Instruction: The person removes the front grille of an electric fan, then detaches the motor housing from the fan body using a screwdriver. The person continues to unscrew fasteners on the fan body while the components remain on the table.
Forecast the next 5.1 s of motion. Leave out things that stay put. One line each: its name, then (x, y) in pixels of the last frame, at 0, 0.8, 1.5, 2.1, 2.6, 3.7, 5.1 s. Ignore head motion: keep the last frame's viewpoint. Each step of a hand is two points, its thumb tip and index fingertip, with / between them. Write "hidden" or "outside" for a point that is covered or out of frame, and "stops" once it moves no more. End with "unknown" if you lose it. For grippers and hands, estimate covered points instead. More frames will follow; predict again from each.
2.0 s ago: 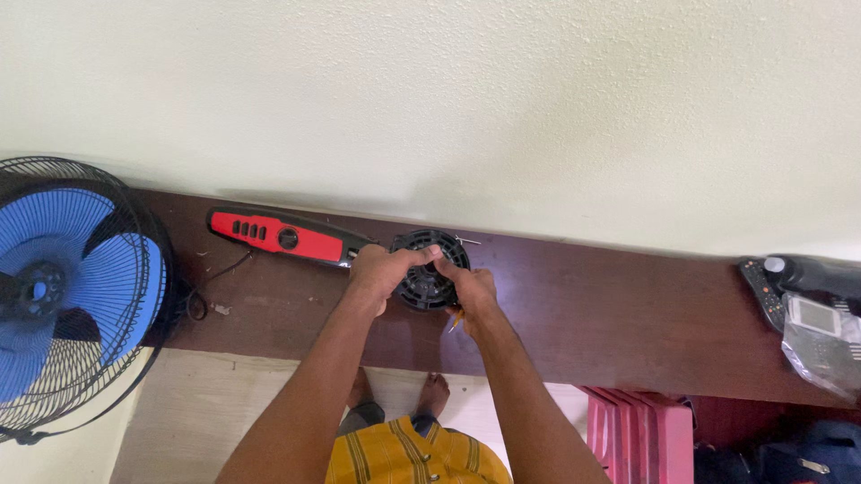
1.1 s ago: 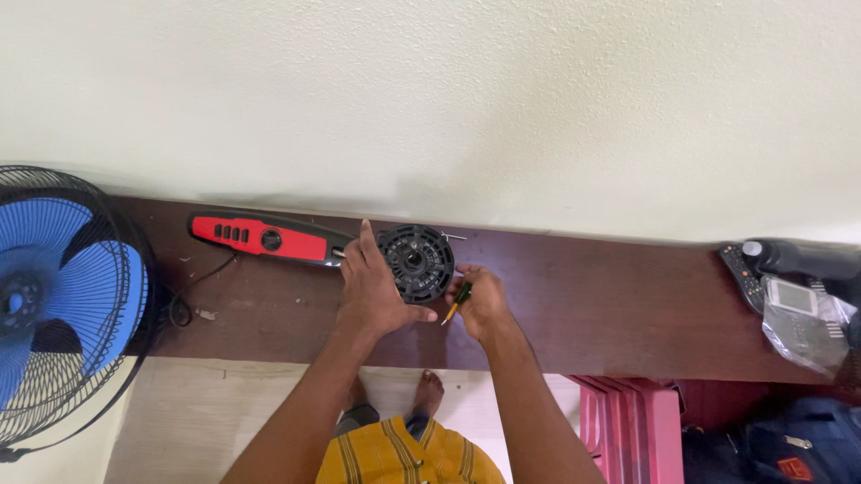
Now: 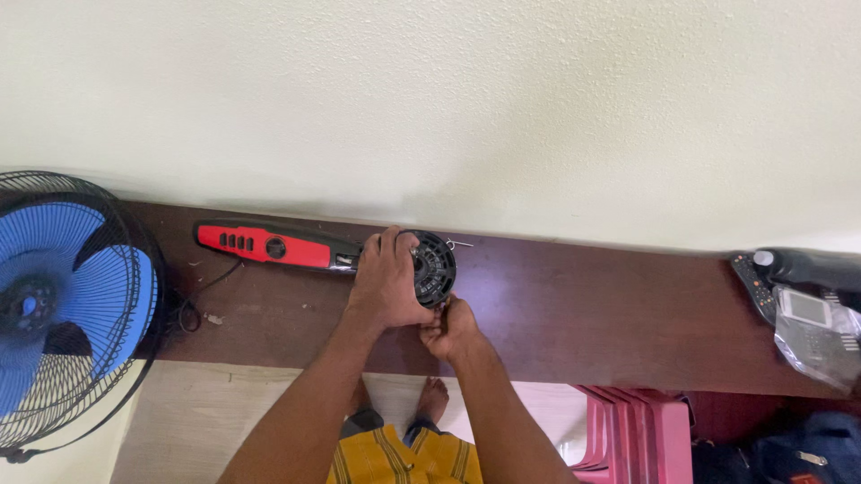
green and yellow screwdriver: (444, 315) (446, 309) (488, 258) (444, 259) (427, 255) (422, 268) (419, 272)
left hand: (433, 314)/(409, 239) (428, 312)/(414, 244) (430, 314)/(420, 232) (434, 310)/(414, 233) (430, 309)/(413, 232) (442, 295)/(414, 231) (440, 296)/(409, 232)
right hand: (445, 297)/(440, 302) (456, 301)/(441, 306) (486, 243)/(511, 237) (438, 258)/(452, 227) (430, 264)/(425, 230) (418, 260)/(419, 250) (416, 266)/(407, 254)

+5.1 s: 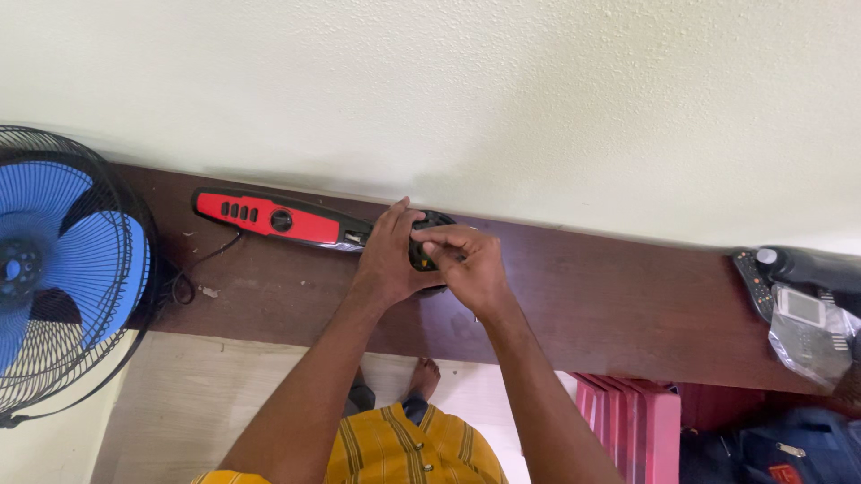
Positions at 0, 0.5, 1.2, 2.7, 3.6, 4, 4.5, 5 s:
green and yellow screwdriver: (429, 254) (430, 253) (431, 252) (428, 253) (429, 256) (430, 251) (457, 236) (443, 230)
left hand: (446, 280)/(418, 213) (442, 277)/(431, 233) (442, 268)/(413, 237) (439, 295)/(410, 240) (441, 290)/(409, 238) (448, 292)/(409, 239) (439, 263)/(400, 222) (442, 266)/(396, 224)
right hand: (426, 248)/(418, 236) (409, 261)/(409, 248) (432, 248)/(427, 227) (429, 250)/(422, 219) (421, 256)/(420, 231) (424, 250)/(421, 232) (466, 235)/(474, 214) (452, 231)/(450, 213)

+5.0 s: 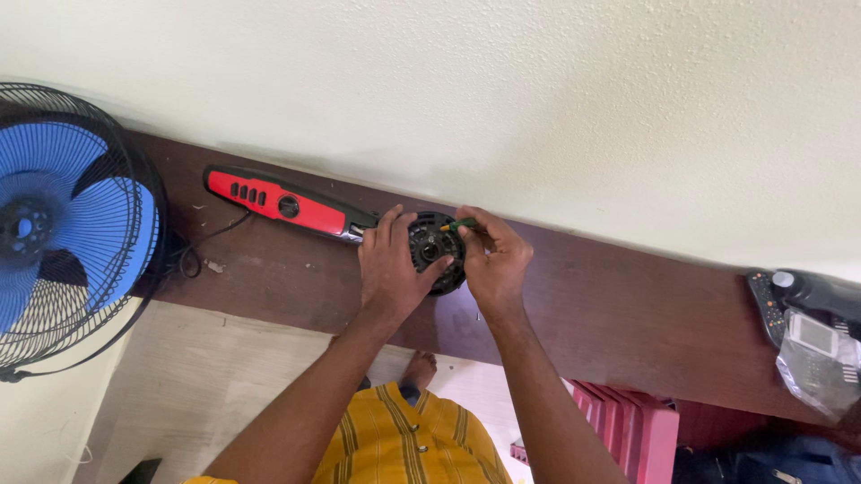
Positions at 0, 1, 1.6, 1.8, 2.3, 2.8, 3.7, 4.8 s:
green and yellow screwdriver: (456, 225) (442, 227) (443, 227) (449, 222) (448, 226) (458, 229) (462, 236) (487, 255)
left hand: (451, 261)/(408, 214) (452, 265)/(394, 209) (446, 266)/(395, 212) (447, 263)/(391, 208) (447, 270)/(391, 217) (448, 270)/(394, 215) (453, 270)/(394, 222) (443, 272)/(405, 230)
right hand: (465, 227)/(464, 207) (457, 225)/(438, 206) (435, 223)/(435, 200) (457, 222)/(447, 190) (453, 218)/(445, 193) (454, 222)/(453, 204) (452, 229)/(460, 203) (470, 242)/(479, 250)

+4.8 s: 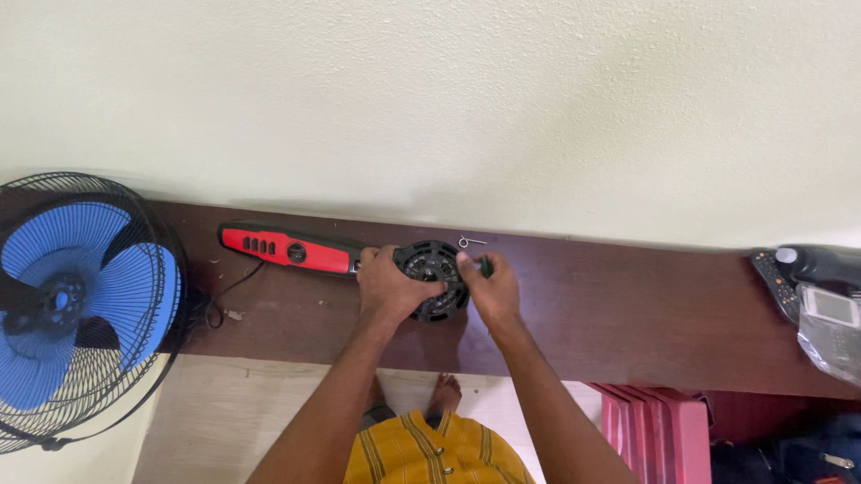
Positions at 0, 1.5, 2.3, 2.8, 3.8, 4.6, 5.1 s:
round black vented motor cover: (432, 278) (435, 271) (436, 273) (435, 273) (435, 269) (481, 253) (484, 251)
left hand: (440, 290)/(400, 254) (399, 241)/(407, 253) (442, 257)/(423, 265) (441, 253)/(433, 254) (427, 242)/(429, 235) (395, 225)/(422, 230) (433, 242)/(438, 244)
right hand: (463, 258)/(474, 264) (474, 251)/(474, 262) (474, 251)/(478, 261) (473, 251)/(477, 261) (479, 247)/(480, 261) (527, 238)/(523, 253) (532, 245)/(519, 264)

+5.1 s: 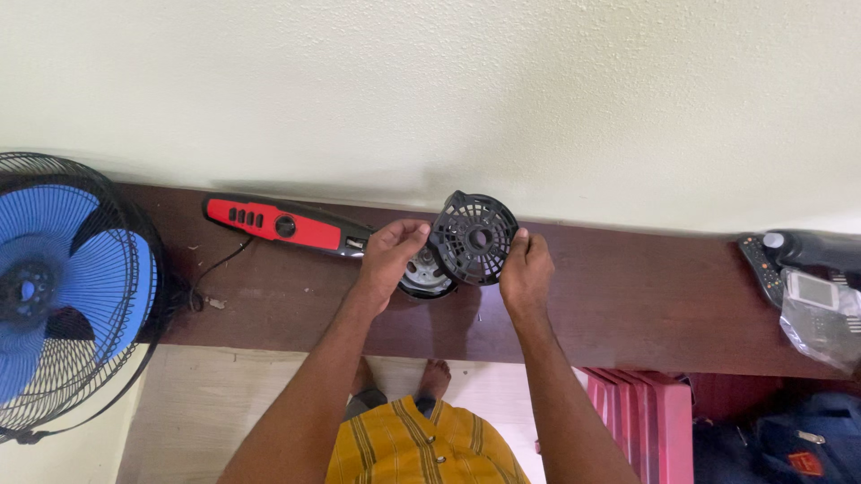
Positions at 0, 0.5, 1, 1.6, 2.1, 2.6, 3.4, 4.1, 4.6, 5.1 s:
round black vented motor cover: (476, 239) (505, 239) (523, 274) (538, 293) (513, 262) (507, 255) stops
green and yellow screwdriver: hidden hidden hidden hidden hidden hidden (439, 249) (448, 266) (463, 259) (453, 259)
left hand: (424, 231)/(430, 232) (422, 229)/(423, 229) (430, 231)/(427, 229) (426, 230)/(426, 232) (431, 240)/(401, 238) (430, 237)/(401, 238) (356, 246)/(350, 239) (356, 237)/(368, 244) (364, 241)/(365, 247) (358, 239)/(365, 249)
right hand: (524, 233)/(511, 252) (551, 239)/(540, 255) (560, 285)/(555, 298) (558, 315)/(543, 319) (512, 282)/(508, 298) (507, 284)/(498, 300) (423, 234)/(422, 248) (453, 247)/(440, 267) (439, 250)/(450, 267) (413, 291)/(449, 242)

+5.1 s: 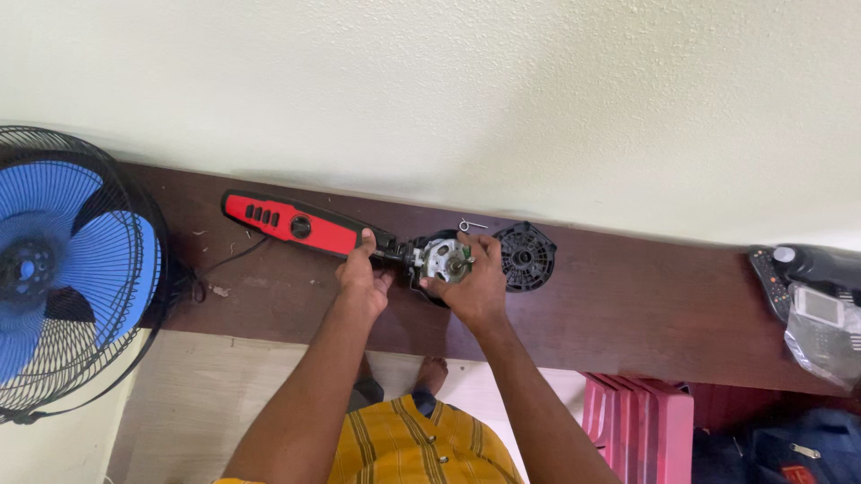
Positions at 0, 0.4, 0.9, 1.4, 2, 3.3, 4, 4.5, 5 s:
green and yellow screwdriver: (465, 255) (459, 262) (459, 274) (464, 274) (462, 271) (450, 314) (443, 305) (446, 300) (449, 286)
left hand: (368, 230)/(374, 240) (382, 238)/(380, 242) (386, 251)/(379, 245) (397, 244)/(385, 244) (392, 235)/(384, 244) (366, 250)/(371, 255) (354, 243)/(376, 249) (333, 244)/(369, 245) (362, 241)/(369, 250)
right hand: (424, 286)/(462, 238) (421, 291)/(459, 244) (411, 328)/(469, 237) (418, 315)/(478, 248) (411, 311)/(478, 244) (405, 345)/(468, 282) (403, 333)/(458, 264) (402, 329)/(458, 261) (402, 319)/(462, 245)

